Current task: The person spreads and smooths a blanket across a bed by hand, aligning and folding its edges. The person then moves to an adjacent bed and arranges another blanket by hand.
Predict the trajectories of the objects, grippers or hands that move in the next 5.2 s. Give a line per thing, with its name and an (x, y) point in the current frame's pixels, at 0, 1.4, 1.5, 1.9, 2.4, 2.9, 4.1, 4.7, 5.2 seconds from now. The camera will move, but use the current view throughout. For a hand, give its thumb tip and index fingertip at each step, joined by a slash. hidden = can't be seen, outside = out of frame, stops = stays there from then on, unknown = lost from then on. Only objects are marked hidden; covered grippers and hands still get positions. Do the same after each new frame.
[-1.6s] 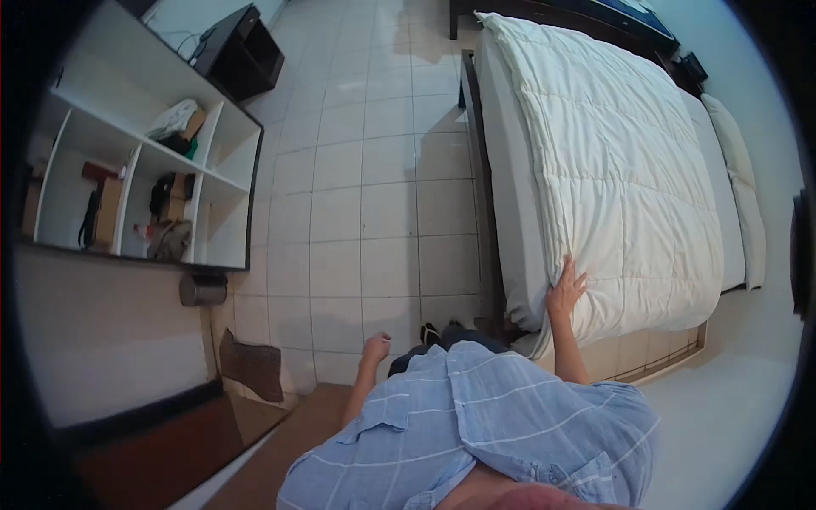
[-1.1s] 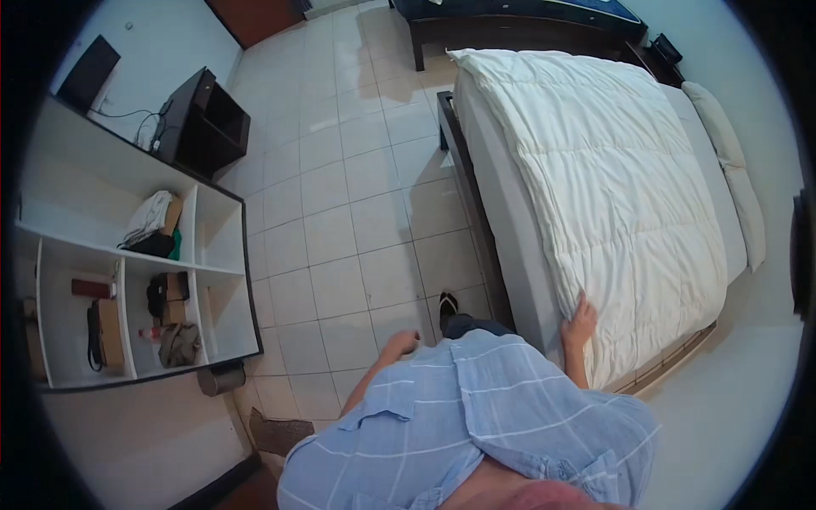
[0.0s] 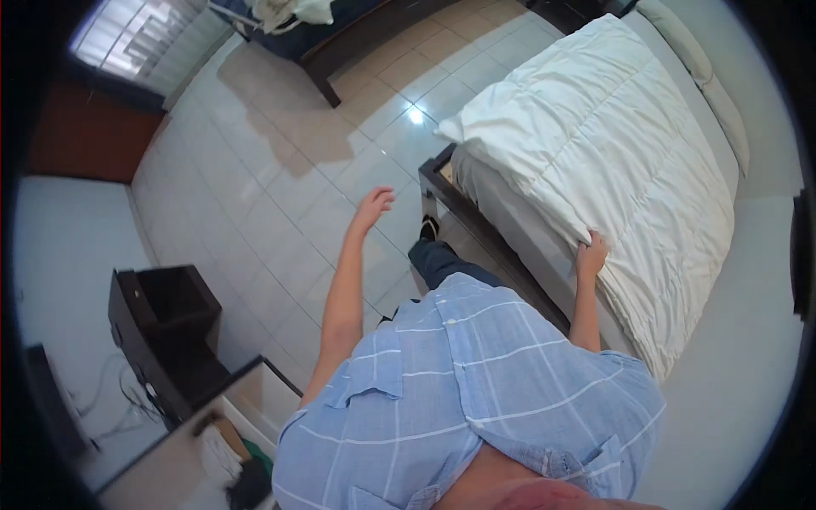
white quilted blanket: (615, 172) (603, 125) (603, 125) (602, 113) (623, 95) (628, 81) (649, 77) (603, 19) (597, 61)
left hand: (387, 193)/(391, 193) (453, 101)/(455, 102) (464, 88)/(463, 92) (530, 63)/(523, 73) (561, 53)/(556, 66) (601, 19)/(605, 38) (648, 31)/(648, 41) outside outside/(560, 3)
right hand: (585, 245)/(592, 234) (479, 145)/(486, 173) (479, 149)/(484, 177) (470, 119)/(469, 126) (522, 59)/(522, 69) (508, 48)/(516, 58) outside (433, 49)/(435, 71) (396, 77)/(395, 92)

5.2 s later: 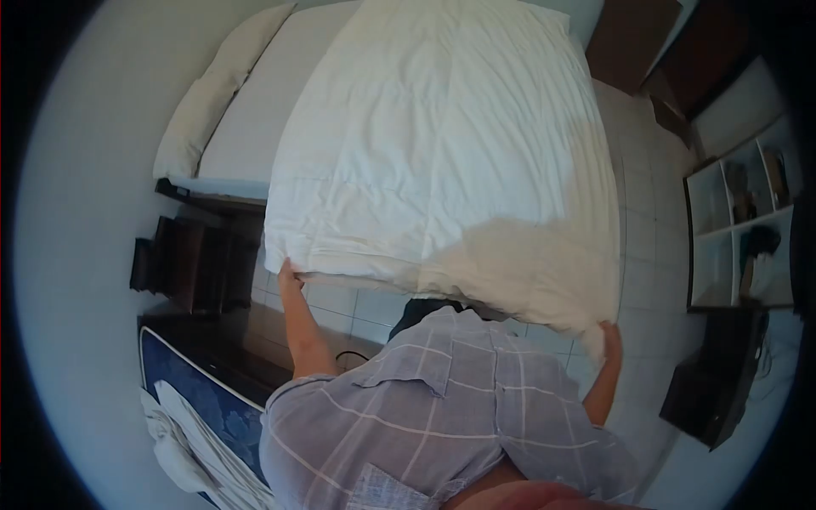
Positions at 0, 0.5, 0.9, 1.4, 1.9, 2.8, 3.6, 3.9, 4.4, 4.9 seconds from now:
white quilted blanket: (446, 159) (427, 144) (420, 134) (419, 122) (376, 137) (309, 204) (431, 154) (446, 139) (446, 139) (436, 126)
left hand: (289, 256)/(293, 257) (271, 203)/(259, 206) (291, 182)/(282, 182) (299, 216)/(302, 216) (262, 211)/(278, 205) (222, 265)/(230, 260) (369, 263)/(376, 262) (452, 280)/(458, 280) (541, 219)/(547, 213) (584, 188)/(583, 155)
right hand: (599, 326)/(598, 320) (567, 308)/(578, 303) (461, 245)/(468, 239) (385, 275)/(388, 273) (353, 234)/(341, 231) (330, 312)/(328, 305) (423, 345)/(432, 337) (494, 348)/(501, 342) (588, 249)/(604, 250) (568, 238)/(568, 229)

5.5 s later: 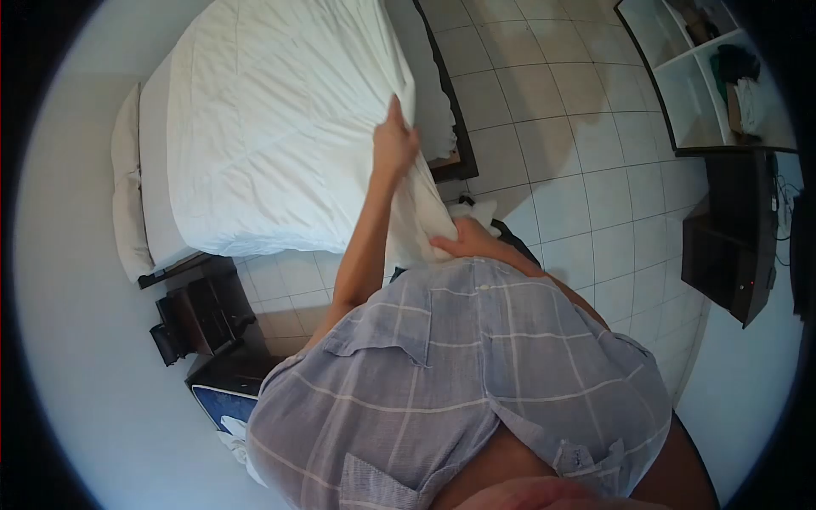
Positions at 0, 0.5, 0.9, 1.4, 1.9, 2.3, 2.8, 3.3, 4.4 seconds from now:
white quilted blanket: (293, 134) (311, 120) (334, 120) (322, 107) (309, 105) (309, 105) (179, 162) (179, 175) (248, 131)
left hand: (414, 128)/(393, 97) (467, 175)/(469, 144) (395, 263)/(393, 249) (341, 320)/(340, 309) (290, 308)/(290, 299) (215, 270)/(211, 263) (168, 221)/(174, 225) (172, 238)/(177, 237) (362, 198)/(366, 171)
right hand: (433, 243)/(439, 235) (478, 193)/(471, 183) (426, 111)/(442, 99) (417, 104)/(424, 84) (336, 168)/(323, 133) (329, 159)/(320, 123) (235, 220)/(231, 194) (250, 226)/(255, 202) (429, 302)/(439, 295)

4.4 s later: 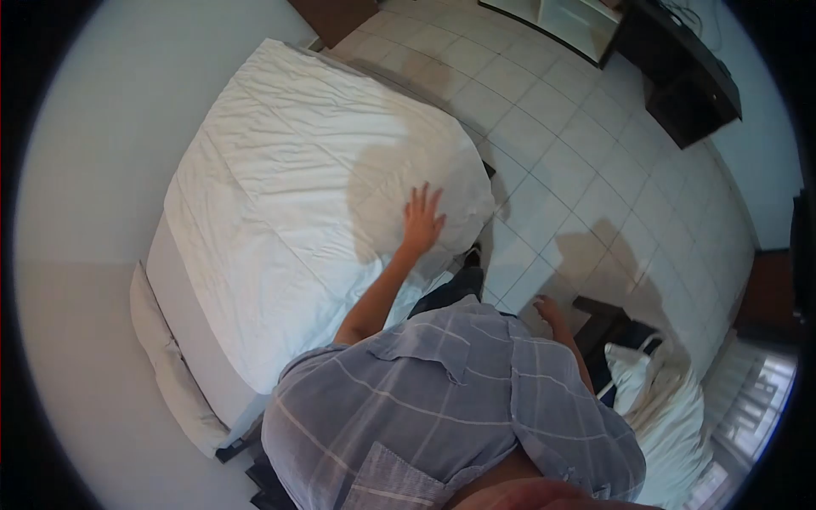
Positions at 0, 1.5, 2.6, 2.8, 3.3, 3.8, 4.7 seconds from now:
white quilted blanket: (319, 204) (300, 137) (280, 123) (279, 117) (278, 119) (265, 120) (243, 106)
left hand: (445, 217)/(439, 190) (398, 94)/(372, 95) (343, 75)/(339, 77) (349, 60)/(344, 62) (330, 60)/(315, 61) (295, 50)/(283, 50) (277, 41)/(264, 42)
right hand: (532, 304)/(535, 295) (498, 69)/(491, 72) (312, 54)/(303, 59) (312, 54)/(311, 55) (297, 43)/(293, 46) (274, 41)/(278, 47) (247, 44)/(246, 49)

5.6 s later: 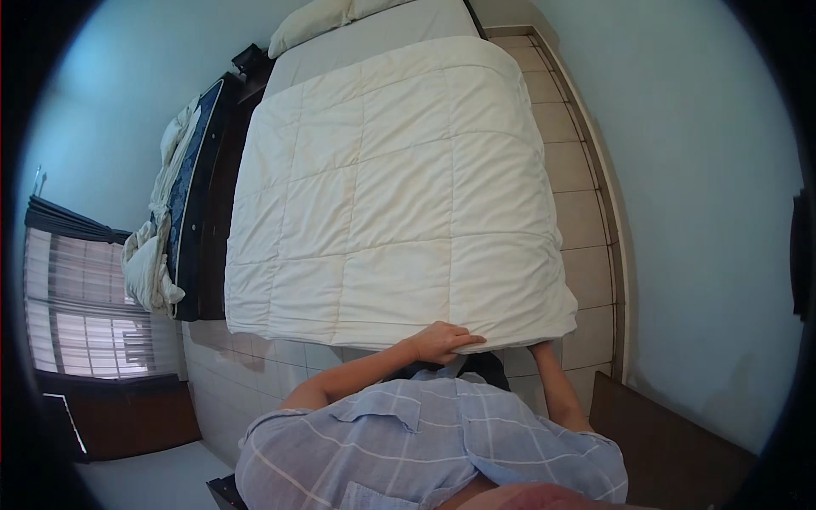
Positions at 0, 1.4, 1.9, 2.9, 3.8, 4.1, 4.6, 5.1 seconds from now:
white quilted blanket: (402, 204) (375, 206) stops
wooden bed with gray sheet: (370, 36) (305, 81) (300, 84) (307, 80) (267, 99) (274, 97) (330, 58) (330, 58)
left hand: (454, 352)/(484, 338) (329, 338)/(331, 332) (339, 339)/(335, 331) (292, 332)/(303, 323) (270, 328)/(278, 321) (274, 324)/(279, 321) (272, 359)/(275, 354) (155, 323)/(157, 318)
right hand: (532, 311)/(527, 311) (428, 340)/(429, 339) (418, 326)/(417, 328) (408, 332)/(408, 333) (348, 339)/(347, 338) (323, 337)/(322, 340) (209, 333)/(209, 328) (210, 302)/(207, 291)

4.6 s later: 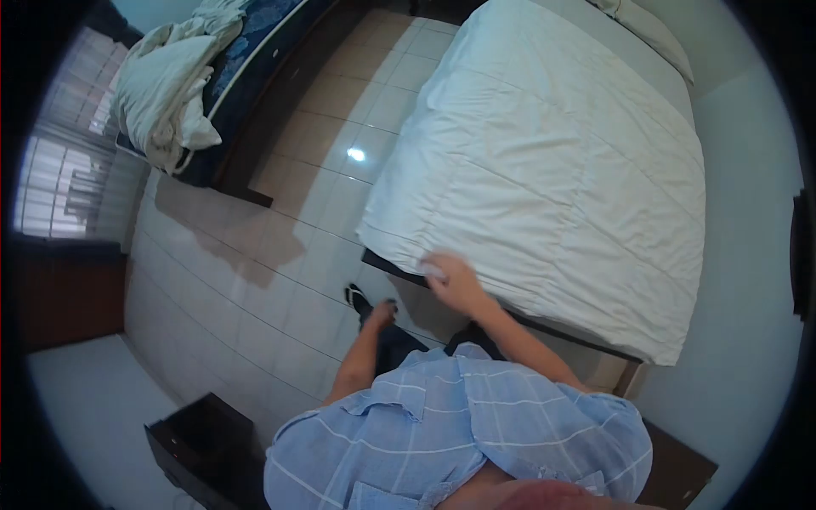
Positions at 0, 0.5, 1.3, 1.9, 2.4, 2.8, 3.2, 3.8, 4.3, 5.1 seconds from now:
white quilted blanket: (548, 185) (548, 185) (548, 185) (548, 185) (548, 185) (548, 185) (548, 185) (548, 185) (548, 185) (585, 91)
left hand: (395, 311)/(395, 304) (178, 181)/(181, 170) unknown
right hand: (431, 277)/(427, 264) (394, 199)/(406, 176) (400, 178)/(416, 156) (412, 123)/(440, 114) (495, 80)/(520, 81) (481, 78)/(503, 79) (541, 61)/(559, 64) (527, 31)/(544, 36) (524, 28)/(542, 35) (488, 47)/(501, 57)

